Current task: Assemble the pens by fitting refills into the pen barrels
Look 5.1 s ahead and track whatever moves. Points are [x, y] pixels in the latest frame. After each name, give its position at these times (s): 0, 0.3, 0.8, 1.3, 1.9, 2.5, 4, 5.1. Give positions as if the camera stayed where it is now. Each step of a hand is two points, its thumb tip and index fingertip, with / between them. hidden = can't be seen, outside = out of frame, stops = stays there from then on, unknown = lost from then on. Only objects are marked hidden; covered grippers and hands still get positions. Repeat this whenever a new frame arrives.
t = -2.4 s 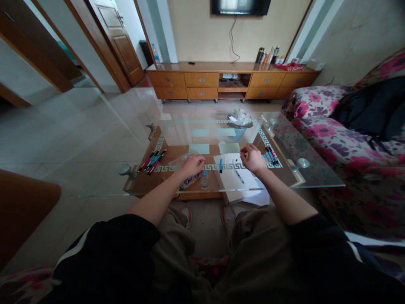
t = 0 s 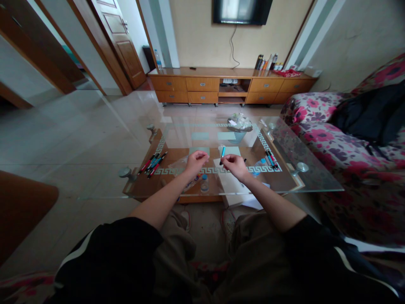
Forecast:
blue pen barrel: [223, 155] [226, 159] [219, 165] [217, 165] [217, 161] [213, 161] [212, 160] [217, 162]
thin white pen refill: hidden hidden hidden hidden hidden hidden [227, 170] [228, 154]
left hand: [210, 156]/[207, 156] [210, 156]/[208, 156] [215, 156]/[214, 155] [217, 158]/[217, 157] [219, 162]/[219, 160] [216, 157]/[213, 153] [215, 156]/[211, 152] [221, 165]/[221, 165]
right hand: [221, 160]/[223, 163] [224, 161]/[223, 160] [219, 171]/[220, 171] [219, 171]/[219, 172] [220, 168]/[216, 168] [218, 174]/[218, 170] [228, 175]/[230, 172] [225, 156]/[225, 156]

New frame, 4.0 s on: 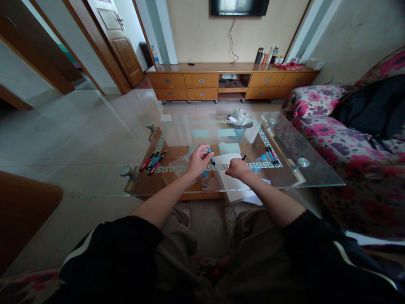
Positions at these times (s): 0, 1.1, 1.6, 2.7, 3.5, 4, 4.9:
blue pen barrel: [211, 157] [216, 159] [216, 164] [216, 165] [216, 168] [216, 169] [212, 166]
thin white pen refill: [227, 167] [227, 151] [224, 153] [223, 155] [221, 156] [220, 155] [211, 152]
left hand: [214, 154]/[210, 149] [220, 162]/[221, 162] [222, 162]/[221, 164] [221, 162]/[220, 164] [223, 166]/[220, 165] [223, 166]/[223, 156] [216, 157]/[214, 157]
right hand: [228, 172]/[230, 169] [224, 153]/[224, 152] [222, 155]/[223, 155] [222, 153]/[223, 158] [220, 157]/[221, 160] [218, 160]/[218, 163] [248, 154]/[245, 151]

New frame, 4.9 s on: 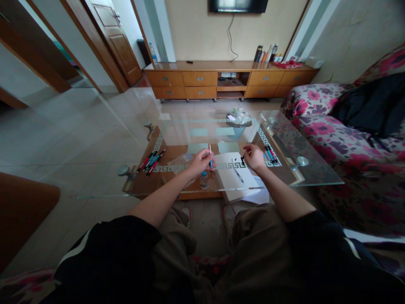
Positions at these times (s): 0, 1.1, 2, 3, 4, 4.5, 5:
thin white pen refill: [210, 150] [212, 151] [213, 152] [215, 153] [218, 157] stops
black pen grip section: [242, 161] [243, 160] [246, 152] hidden [237, 151] [236, 152] [233, 154]
left hand: [215, 156]/[213, 156] [215, 154]/[214, 157] [216, 155]/[215, 158] [217, 157]/[217, 159] stops
right hand: [248, 152]/[244, 149] [243, 163]/[250, 156] [242, 155]/[244, 151] [233, 159]/[233, 156] [227, 151]/[228, 151] [226, 152]/[227, 152] [223, 155]/[224, 155]

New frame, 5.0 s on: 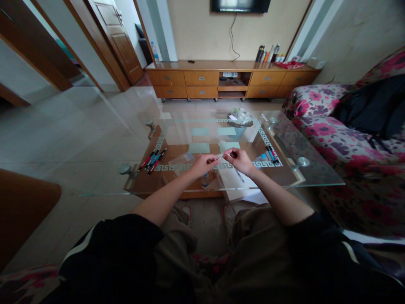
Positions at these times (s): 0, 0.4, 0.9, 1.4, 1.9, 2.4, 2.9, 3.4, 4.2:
black pen grip section: [234, 155] [233, 156] [236, 154] [234, 152] [229, 150] [227, 152] [224, 156] [220, 159] [220, 162]
right hand: [224, 155]/[225, 155] [223, 158]/[223, 158] [241, 142]/[232, 145] [236, 148]/[232, 145] [233, 148]/[234, 144] [231, 149]/[231, 146] [226, 156]/[227, 152] [223, 160]/[223, 156] [223, 160]/[225, 164]

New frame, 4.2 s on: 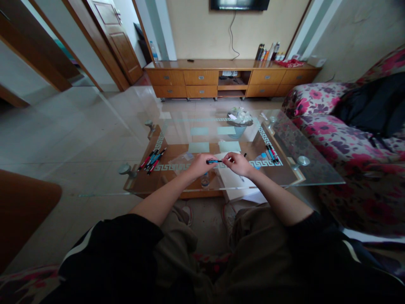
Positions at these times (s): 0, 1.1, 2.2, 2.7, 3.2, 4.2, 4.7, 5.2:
black pen grip section: [220, 161] [219, 161] [222, 157] [221, 158] [221, 158] [221, 154] [216, 146] [216, 148]
left hand: [217, 164]/[219, 161] [216, 164]/[218, 161] [214, 161]/[217, 157] [211, 161]/[216, 159] [211, 161]/[216, 159] [212, 161]/[214, 159] [209, 158]/[211, 151] [210, 158]/[213, 152]
right hand: [223, 160]/[225, 163] [221, 162]/[223, 164] [224, 158]/[224, 158] [222, 160]/[222, 160] [222, 161]/[222, 161] [226, 158]/[226, 152] [248, 155]/[245, 149] [239, 150]/[242, 146]

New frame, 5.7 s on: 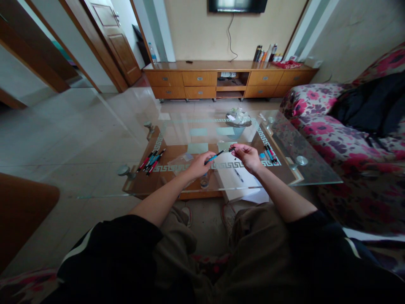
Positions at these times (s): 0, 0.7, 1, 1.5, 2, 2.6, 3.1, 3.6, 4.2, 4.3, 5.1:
black pen cap: [232, 149] [228, 151] [226, 152] [222, 157] [220, 159] stops
small black pen end plug: [235, 159] [235, 159] [235, 159] [235, 159] [235, 159] [235, 159] [235, 159] [234, 154] [227, 157] stops
right hand: [235, 149]/[234, 147] [232, 151]/[232, 149] [231, 151]/[231, 149] [225, 158]/[226, 154] [224, 160]/[224, 157] [228, 158]/[226, 153] [237, 159]/[235, 156] [233, 156]/[233, 155] [226, 158]/[226, 157] stops

